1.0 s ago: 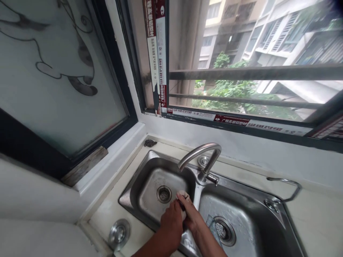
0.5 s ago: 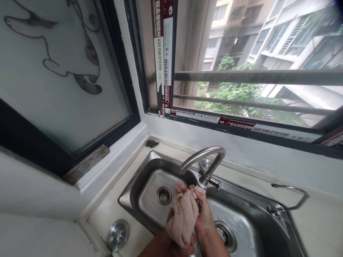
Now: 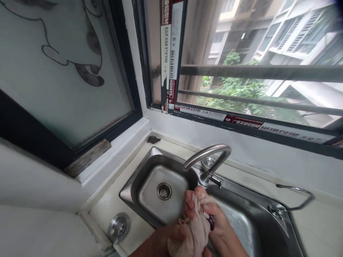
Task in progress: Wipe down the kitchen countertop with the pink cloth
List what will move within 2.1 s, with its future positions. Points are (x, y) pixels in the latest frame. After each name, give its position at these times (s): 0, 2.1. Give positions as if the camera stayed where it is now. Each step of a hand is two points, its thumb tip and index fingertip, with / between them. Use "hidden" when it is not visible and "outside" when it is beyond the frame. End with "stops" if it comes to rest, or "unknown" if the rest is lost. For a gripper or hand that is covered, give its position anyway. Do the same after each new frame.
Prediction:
pink cloth: (192, 228) (194, 216)
left hand: (186, 233)/(202, 245) (192, 233)/(189, 210)

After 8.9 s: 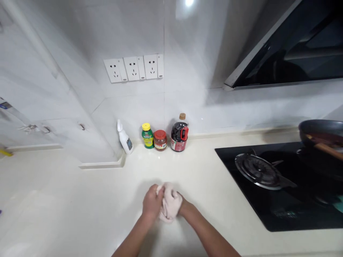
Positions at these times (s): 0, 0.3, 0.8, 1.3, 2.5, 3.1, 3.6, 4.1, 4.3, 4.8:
pink cloth: (169, 203) (164, 204) (156, 204) (154, 205) (162, 220) (145, 175) (151, 193) (152, 206) (149, 182) (145, 172)
left hand: (166, 190)/(164, 194) (159, 199)/(154, 188) (160, 220)/(160, 227) (134, 195)/(138, 197) (137, 229)/(139, 240) (95, 152)/(96, 163) (120, 201)/(116, 203) (114, 216)/(118, 209) (103, 172)/(105, 170) (101, 172)/(106, 175)
right hand: (162, 195)/(165, 194) (175, 199)/(170, 202) (166, 214)/(168, 214) (176, 195)/(173, 194) (187, 211)/(181, 214) (185, 140)/(190, 147) (181, 183)/(184, 183) (181, 198)/(183, 199) (180, 155)/(180, 152) (192, 171)/(196, 169)

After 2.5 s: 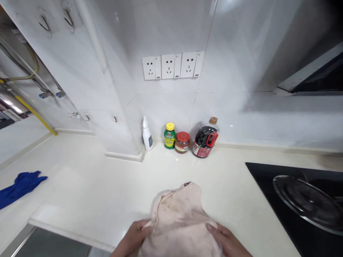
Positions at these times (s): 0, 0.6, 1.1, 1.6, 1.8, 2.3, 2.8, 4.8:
pink cloth: (178, 223) (172, 175) (172, 193) (171, 206) (173, 182) (172, 172) (172, 216) (214, 217)
left hand: (153, 225)/(153, 235) (130, 143)/(127, 153) (141, 194)/(137, 194) (133, 206)/(136, 200) (129, 163)/(131, 161) (130, 163)/(132, 166) (134, 220)/(134, 218) (159, 198)/(158, 191)
right hand: (209, 223)/(200, 223) (221, 146)/(224, 155) (206, 192)/(207, 191) (205, 208)/(206, 209) (211, 161)/(210, 157) (228, 181)/(230, 181) (212, 234)/(218, 244) (236, 222)/(238, 218)

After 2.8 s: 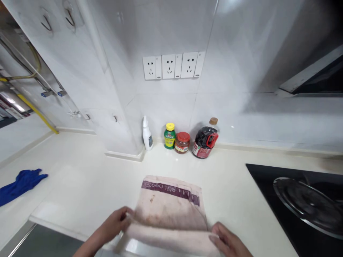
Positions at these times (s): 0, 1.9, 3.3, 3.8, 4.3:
pink cloth: (170, 216) (213, 218) (231, 159) (212, 184) (220, 169)
left hand: (133, 219)/(133, 217) (158, 197)/(158, 190) unknown
right hand: (210, 234)/(216, 244) (235, 223)/(237, 219) (219, 155)/(224, 150) (203, 182)/(202, 175) (211, 164)/(213, 159)

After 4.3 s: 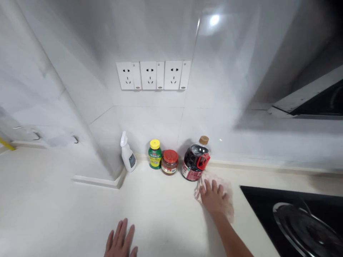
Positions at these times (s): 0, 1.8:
pink cloth: (214, 196) outside
left hand: (132, 246)/(134, 226) (131, 249)/(131, 235)
right hand: (203, 189)/(206, 181) (202, 244)/(211, 231)

